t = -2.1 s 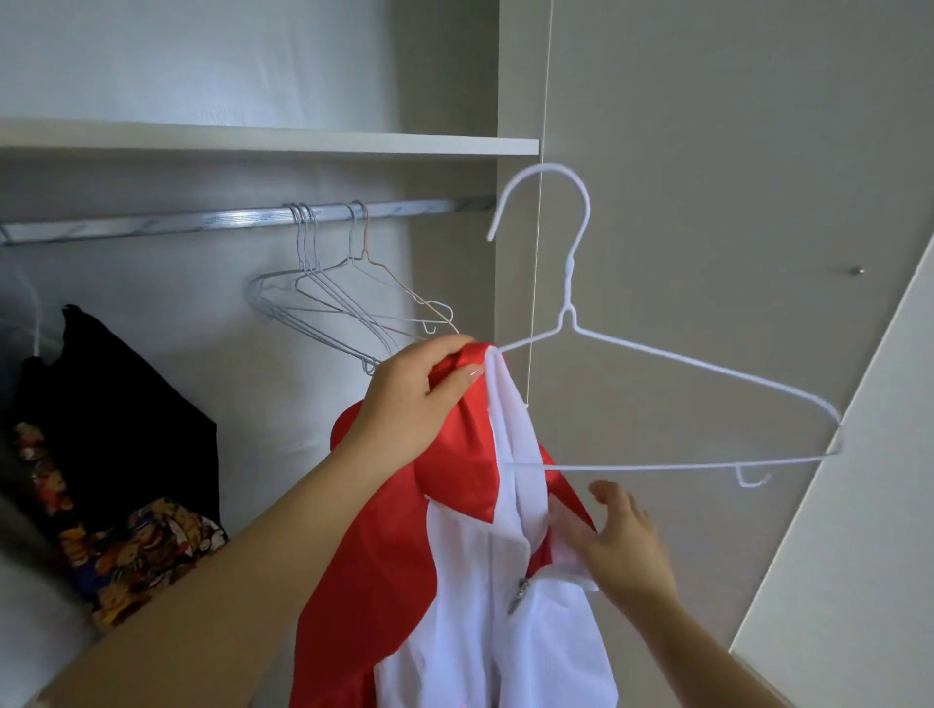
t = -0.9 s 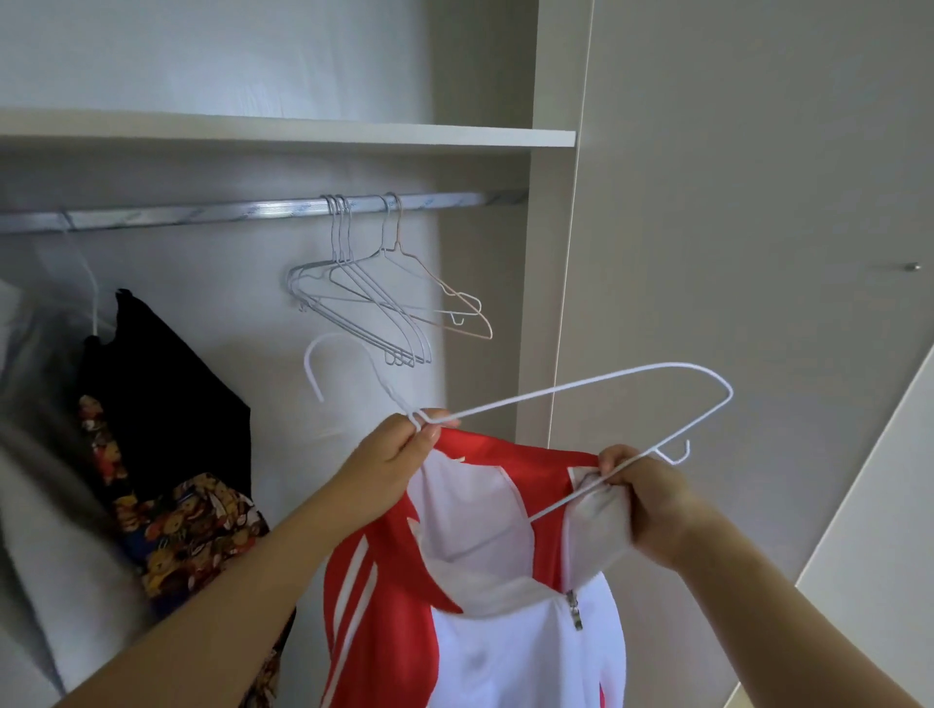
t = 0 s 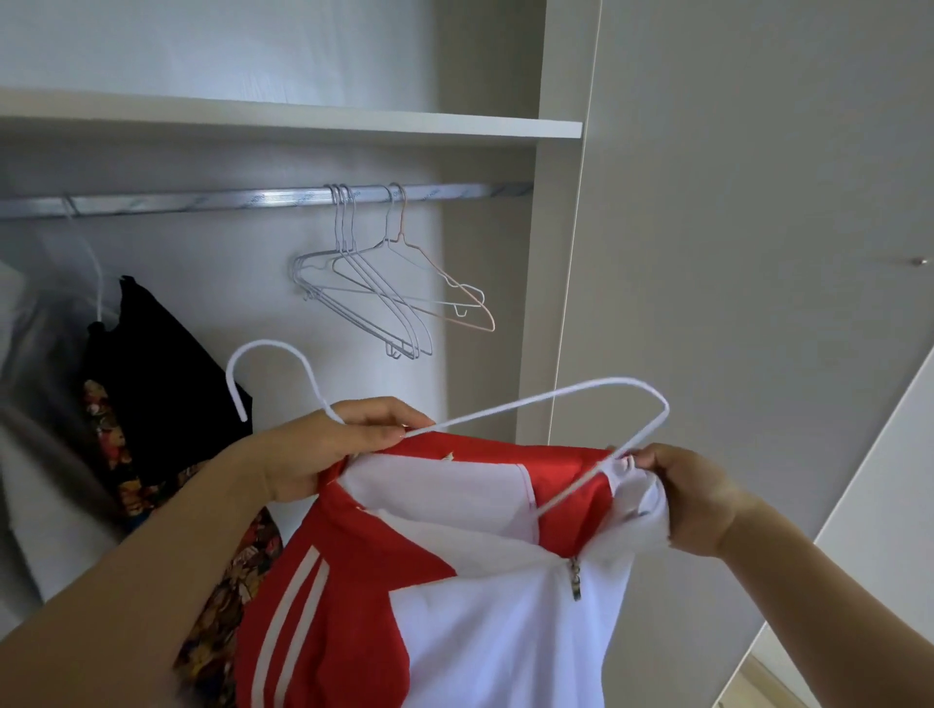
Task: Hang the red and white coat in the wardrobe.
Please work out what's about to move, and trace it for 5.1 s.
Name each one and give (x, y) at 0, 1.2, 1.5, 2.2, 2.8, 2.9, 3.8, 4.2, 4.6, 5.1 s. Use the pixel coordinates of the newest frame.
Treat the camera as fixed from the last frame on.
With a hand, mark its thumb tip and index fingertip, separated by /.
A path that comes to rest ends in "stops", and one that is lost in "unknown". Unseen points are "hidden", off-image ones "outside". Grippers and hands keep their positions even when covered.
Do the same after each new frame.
red and white coat: (452, 591) (451, 594) (478, 587) (519, 583) (474, 583) (460, 567) (242, 366) (195, 414) (216, 432) (216, 432)
white wire hanger: (416, 435) (404, 442) (434, 430) (524, 419) (495, 412) (474, 405) (188, 223) (141, 249) (148, 249) (148, 249)
left hand: (406, 439)/(433, 435) (430, 467)/(449, 469) (472, 447)/(483, 428) (431, 432)/(439, 412) (429, 426)/(424, 410) (412, 413)/(401, 389) (108, 319)/(96, 284) (90, 330)/(94, 304) (95, 348)/(103, 336) (324, 501)/(337, 493)
right hand: (620, 468)/(592, 469) (618, 441)/(601, 437) (535, 488)/(524, 498) (609, 410)/(646, 473) (527, 399)/(547, 451) (501, 397)/(505, 439) (195, 248)/(182, 250) (149, 301)/(140, 296) (168, 339)/(170, 331) (364, 493)/(360, 495)

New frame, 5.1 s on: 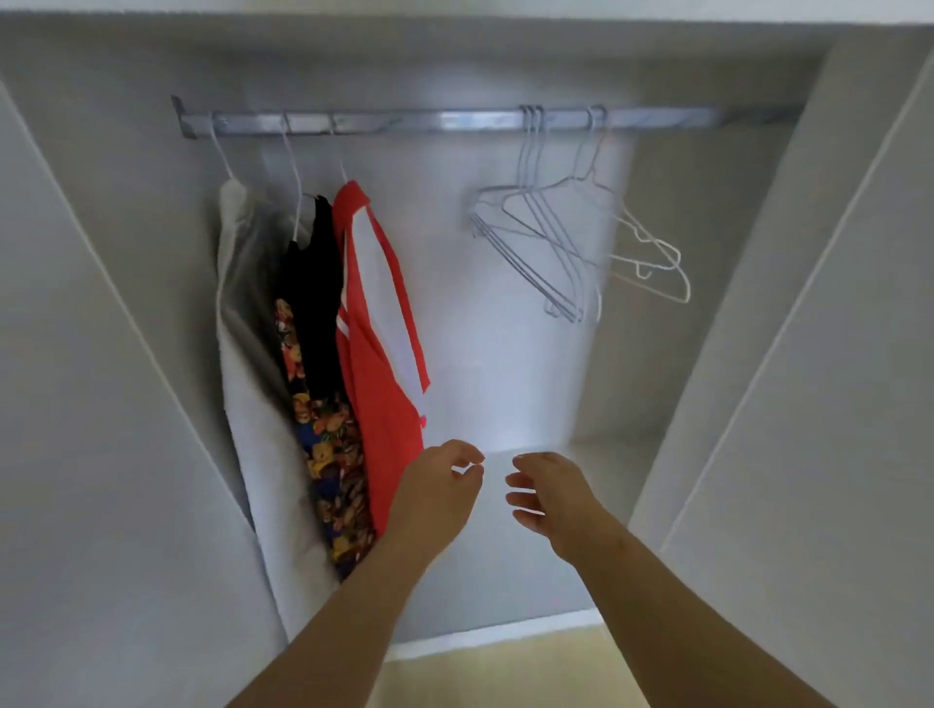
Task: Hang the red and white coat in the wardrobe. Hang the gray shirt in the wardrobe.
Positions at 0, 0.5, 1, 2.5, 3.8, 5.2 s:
left hand: (474, 461)/(488, 456) outside unknown
right hand: (513, 463)/(510, 465) outside unknown

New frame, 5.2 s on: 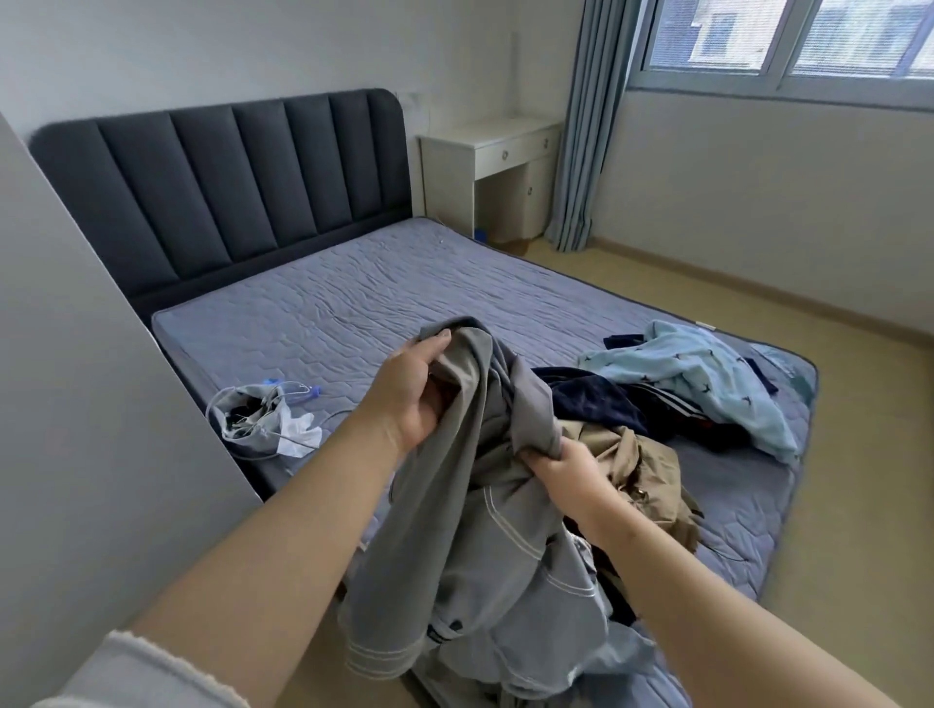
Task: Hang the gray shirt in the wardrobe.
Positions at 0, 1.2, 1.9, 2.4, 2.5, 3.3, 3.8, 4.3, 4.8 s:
gray shirt: (474, 511) (470, 521) (501, 522) (489, 530) (490, 522) (492, 507) (423, 438) (285, 232) (99, 374)
left hand: (457, 334)/(475, 333) (460, 425)/(480, 380) (530, 448)/(527, 409) (504, 450)/(519, 402) (479, 415)/(493, 392) (471, 393)/(479, 392) (438, 213)/(469, 211) outside outside
right hand: (520, 448)/(515, 449) (475, 446)/(467, 434) (535, 374)/(530, 383) (536, 360)/(530, 378) (541, 359)/(536, 376) (548, 346)/(527, 341) (461, 309)/(455, 229) outside outside/(145, 63)

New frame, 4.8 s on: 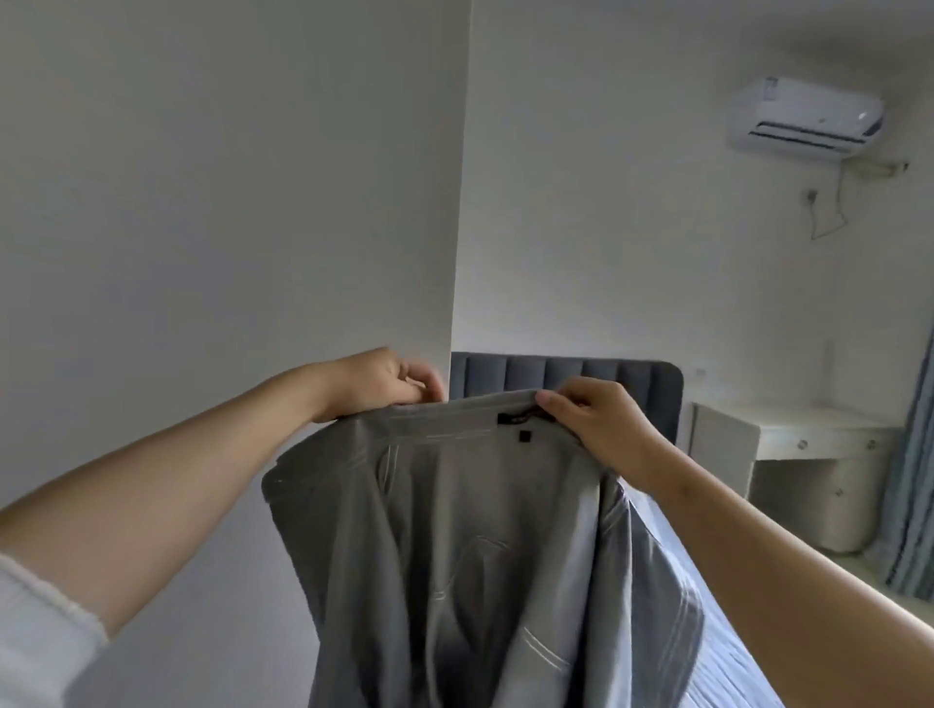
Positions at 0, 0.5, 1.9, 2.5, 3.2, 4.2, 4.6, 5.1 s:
gray shirt: (482, 555) outside hidden hidden hidden hidden hidden hidden
left hand: (429, 396)/(448, 408) (88, 539)/(43, 575) unknown
right hand: (533, 389)/(552, 419) (246, 556)/(280, 574) unknown

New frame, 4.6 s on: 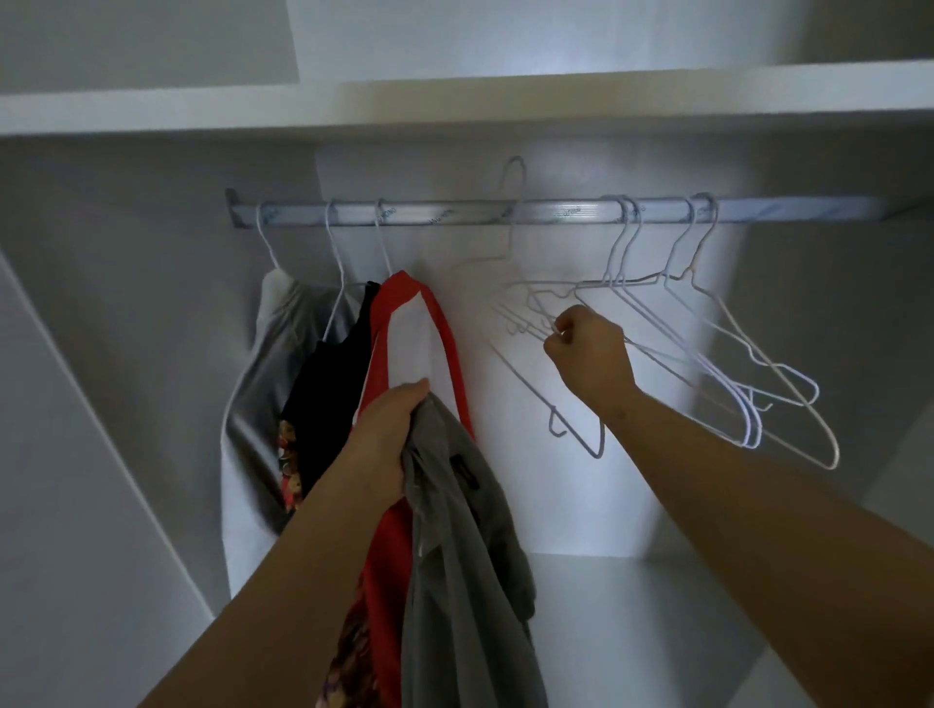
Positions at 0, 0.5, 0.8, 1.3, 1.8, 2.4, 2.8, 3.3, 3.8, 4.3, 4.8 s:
gray shirt: (467, 555) (425, 670) outside outside outside outside outside outside (474, 699) (420, 643) (381, 656)
white wire hanger: (518, 321) (509, 461) (562, 610) (649, 683) outside (631, 694) (643, 687) (655, 688) (605, 499) (529, 438) (495, 397)
left hand: (436, 380)/(443, 402) (439, 442)/(444, 466) (488, 482)/(490, 506) (463, 474)/(460, 485) (443, 487)/(440, 494) (487, 483)/(503, 491) (501, 520)/(514, 521) (588, 575)/(582, 521) (546, 427)/(534, 407) (447, 358)/(455, 369) (404, 316)/(411, 336)
right hand: (556, 333)/(556, 328) (543, 564)/(569, 575) (578, 593)/(606, 641) (663, 588)/(673, 672) (631, 608)/(678, 696) (625, 578)/(599, 558) (648, 584)/(626, 527) (638, 584)/(637, 612) (637, 599)/(645, 636) (527, 597)/(509, 592) (489, 628)/(508, 538)

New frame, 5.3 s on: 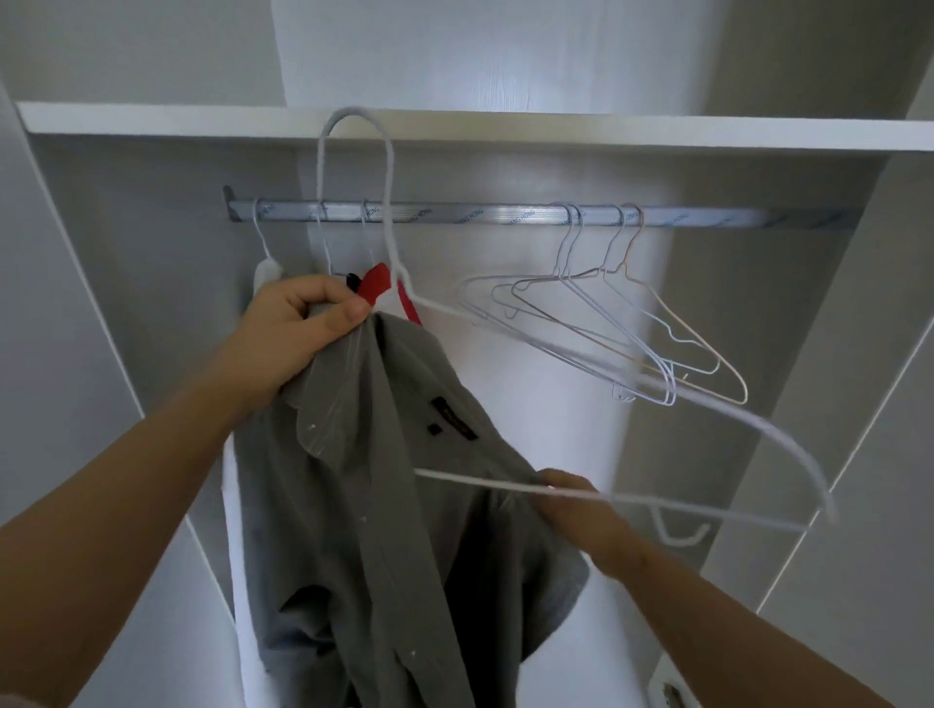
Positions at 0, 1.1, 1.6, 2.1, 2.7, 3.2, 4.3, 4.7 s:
gray shirt: (401, 518) (448, 555) (492, 581) (517, 576) (548, 574) (669, 617) (448, 381) (421, 386)
white wire hanger: (423, 343) (485, 407) (495, 436) (536, 427) (600, 422) (736, 459) (445, 227) (419, 241)
left hand: (365, 300)/(376, 315) (432, 401)/(432, 368) (490, 511)/(493, 496) (509, 426)/(484, 443) (505, 433)/(504, 436) (587, 438)/(599, 441) (383, 313)/(381, 283) (379, 328)/(372, 291)
right hand: (527, 491)/(516, 494) (525, 444)/(532, 421) (544, 410)/(540, 436) (546, 393)/(537, 422) (666, 406)/(657, 444) (798, 485)/(805, 500) (467, 290)/(457, 293) (438, 315)/(427, 313)

